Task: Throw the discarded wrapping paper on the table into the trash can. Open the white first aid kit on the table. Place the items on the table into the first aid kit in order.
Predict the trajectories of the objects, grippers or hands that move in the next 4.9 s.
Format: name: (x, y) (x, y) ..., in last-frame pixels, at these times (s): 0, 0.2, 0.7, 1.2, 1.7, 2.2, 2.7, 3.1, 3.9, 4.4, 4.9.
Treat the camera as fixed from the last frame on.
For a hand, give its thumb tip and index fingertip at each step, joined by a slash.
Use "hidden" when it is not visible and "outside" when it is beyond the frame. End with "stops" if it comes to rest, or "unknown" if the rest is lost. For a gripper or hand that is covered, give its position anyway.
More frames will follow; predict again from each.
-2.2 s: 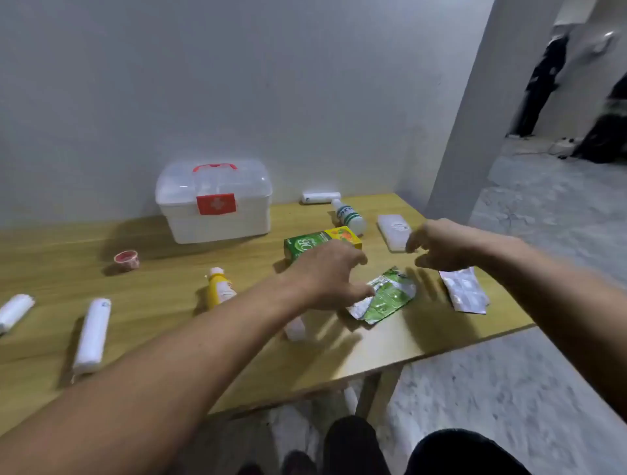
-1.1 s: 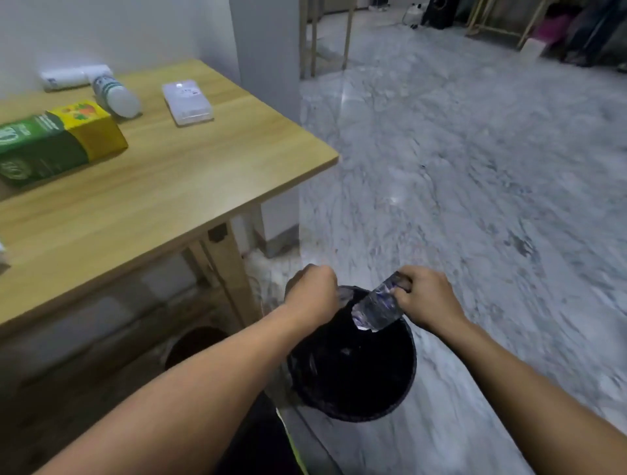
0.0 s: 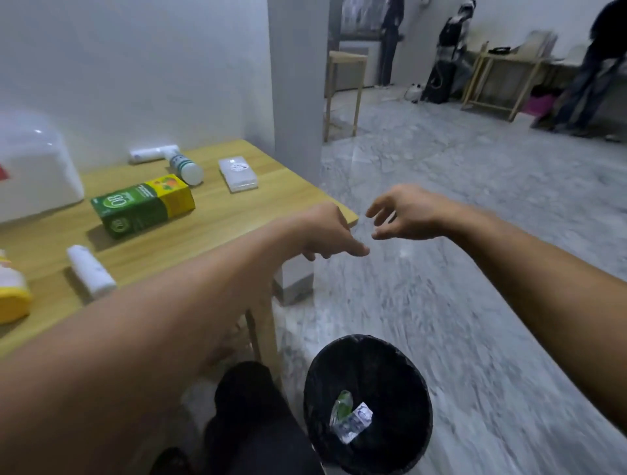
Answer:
white first aid kit with red latch: (29, 171) (29, 171) (29, 171) (29, 171) (29, 171) outside outside outside outside outside outside
green and yellow medicine box: (144, 206) (144, 206) (144, 206) (144, 206) (144, 206) (144, 206) (144, 206) (144, 206) (144, 206) (140, 204) (82, 139)
left hand: (370, 250)/(346, 248) (310, 221)/(287, 216) (50, 195)/(30, 192) outside outside outside outside outside outside outside outside
right hand: (369, 236)/(366, 217) (327, 204)/(325, 185) (123, 168)/(118, 150) outside (26, 178)/outside (28, 200)/outside outside outside outside (147, 194)/(117, 177) (114, 151)/(88, 121)

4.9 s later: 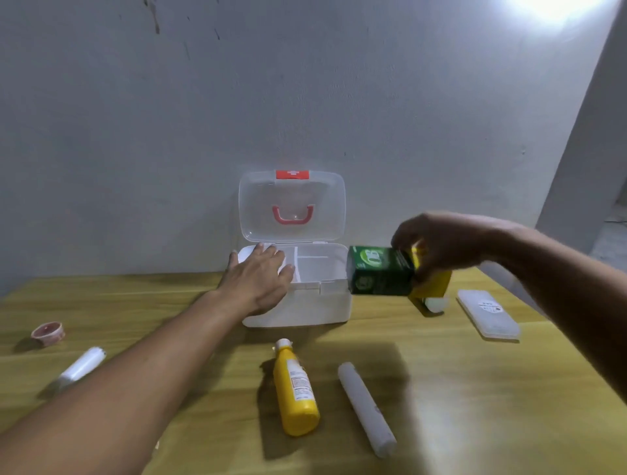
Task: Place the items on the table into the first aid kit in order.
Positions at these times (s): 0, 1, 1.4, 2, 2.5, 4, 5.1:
green and yellow medicine box: (397, 271) (306, 273) (314, 274) (314, 274) (314, 274) hidden hidden
flat translucent plastic case: (488, 313) (488, 313) (488, 313) (497, 313) (339, 241) (310, 264) (310, 264)
white bottle with green label: (433, 304) (433, 304) (433, 304) (433, 304) (433, 304) (428, 302) (378, 246)
left hand: (289, 263)/(283, 252) (285, 267)/(290, 258) (314, 264)/(310, 260) (381, 289)/(366, 260) (283, 253)/(274, 252) (358, 277)/(354, 256) (288, 270)/(275, 270)
right hand: (416, 286)/(391, 250) (303, 282)/(316, 268) (370, 250)/(378, 244) (464, 313)/(488, 302) (359, 249)/(363, 243) (420, 299)/(418, 282) (363, 239)/(375, 205)

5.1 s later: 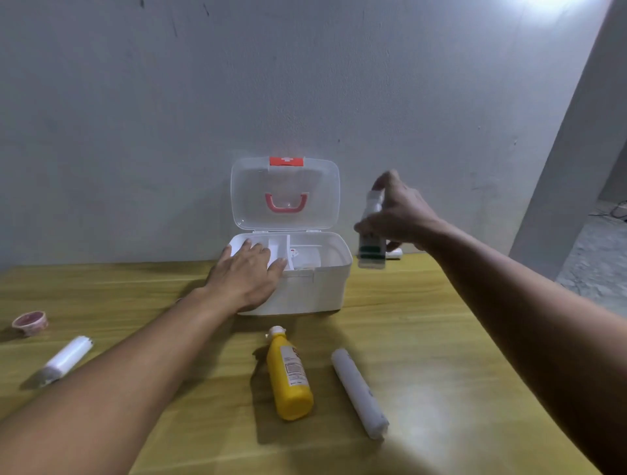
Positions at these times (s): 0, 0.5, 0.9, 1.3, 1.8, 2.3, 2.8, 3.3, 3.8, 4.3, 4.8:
white bottle with green label: (372, 233) (303, 254) stops
yellow bottle with white cap: (289, 376) (289, 376) (289, 376) (307, 365) (329, 238) (330, 253) stops
white gauze roll: (394, 254) (394, 254) (394, 254) (394, 254) (394, 254) (378, 253) (366, 252) (370, 259) (385, 335) (384, 395) (335, 237)
white gauze roll: (359, 392) (359, 392) (359, 392) (359, 392) (359, 392) (359, 392) (359, 392) (359, 392) (359, 392) (360, 398) (326, 230)
left hand: (281, 257)/(268, 258) (267, 257)/(264, 271) (277, 266)/(262, 274) (277, 267)/(265, 270) (277, 269)/(269, 264) (278, 269)/(270, 259) (277, 247)/(271, 251) (283, 254)/(275, 259) (286, 269)/(286, 241) (285, 309)/(287, 251) (283, 314)/(289, 251)
right hand: (357, 226)/(369, 192) (293, 252)/(297, 232) (289, 253)/(299, 243) (285, 342)/(292, 315) (321, 225)/(325, 205) (316, 256)/(323, 234) (373, 257)/(370, 248) (373, 259)/(373, 250) (361, 323)/(342, 307) (340, 376)/(341, 359) (325, 215)/(338, 197)

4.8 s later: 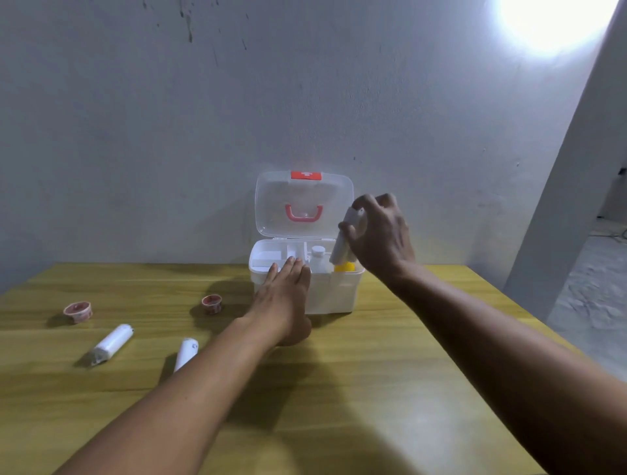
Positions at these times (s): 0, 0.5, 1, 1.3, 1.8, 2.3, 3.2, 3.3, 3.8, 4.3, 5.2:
white gauze roll: (352, 244) hidden hidden hidden hidden hidden hidden (344, 267) stops
white gauze roll: (344, 238) hidden hidden hidden hidden hidden hidden (332, 267) stops
white gauze roll: (186, 353) (186, 353) (185, 401) (171, 346) (178, 305) (300, 236) (297, 255) stops
short white gauze roll: (112, 344) (112, 344) (112, 344) (112, 338) hidden hidden (276, 251) stops
red and white tape roll: (212, 303) (212, 303) (212, 303) (212, 303) (212, 303) (212, 303) (212, 303) (212, 303) (212, 303) (211, 303) (280, 259)
left hand: (303, 312)/(309, 256) (300, 314)/(307, 257) (221, 349)/(196, 330) (166, 346)/(157, 361) (169, 317)/(169, 318) (300, 242)/(290, 246) (237, 243)/(230, 263) (215, 253)/(213, 272) (95, 318)/(95, 310) (213, 318)/(205, 279) (273, 266)/(290, 253)
right hand: (343, 224)/(355, 209) (342, 267)/(334, 263) (310, 296)/(308, 264) (302, 310)/(301, 275) (320, 304)/(319, 266) (343, 303)/(347, 265) (307, 304)/(303, 262) (283, 303)/(279, 256) (264, 312)/(264, 266) (277, 312)/(274, 260) (324, 307)/(326, 261)

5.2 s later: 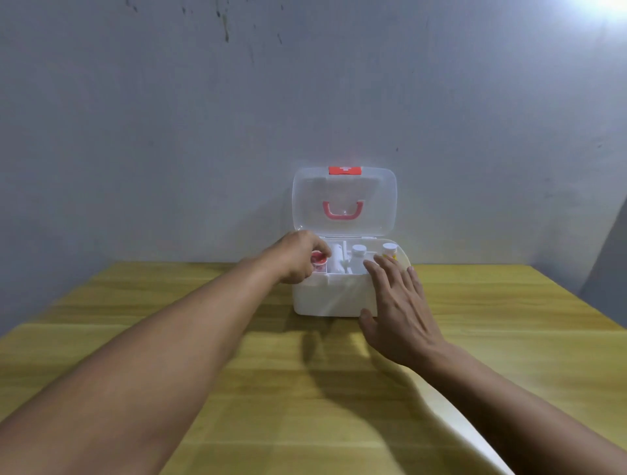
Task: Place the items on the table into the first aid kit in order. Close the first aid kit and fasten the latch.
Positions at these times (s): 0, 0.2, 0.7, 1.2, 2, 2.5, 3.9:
white first aid kit with red latch: (347, 260) (347, 260) (347, 260) (353, 265) (346, 273) (347, 273) (342, 258)
left hand: (311, 266)/(328, 252) (316, 266)/(317, 267) (337, 266)/(310, 264) (339, 265)/(312, 242) (351, 276)/(326, 227) (342, 291)/(327, 231) (328, 273)/(323, 221)
right hand: (366, 311)/(367, 262) (372, 311)/(374, 263) (372, 259)/(365, 215) (356, 187)/(351, 165) (364, 283)/(369, 228) (359, 294)/(370, 233) (360, 274)/(364, 222)

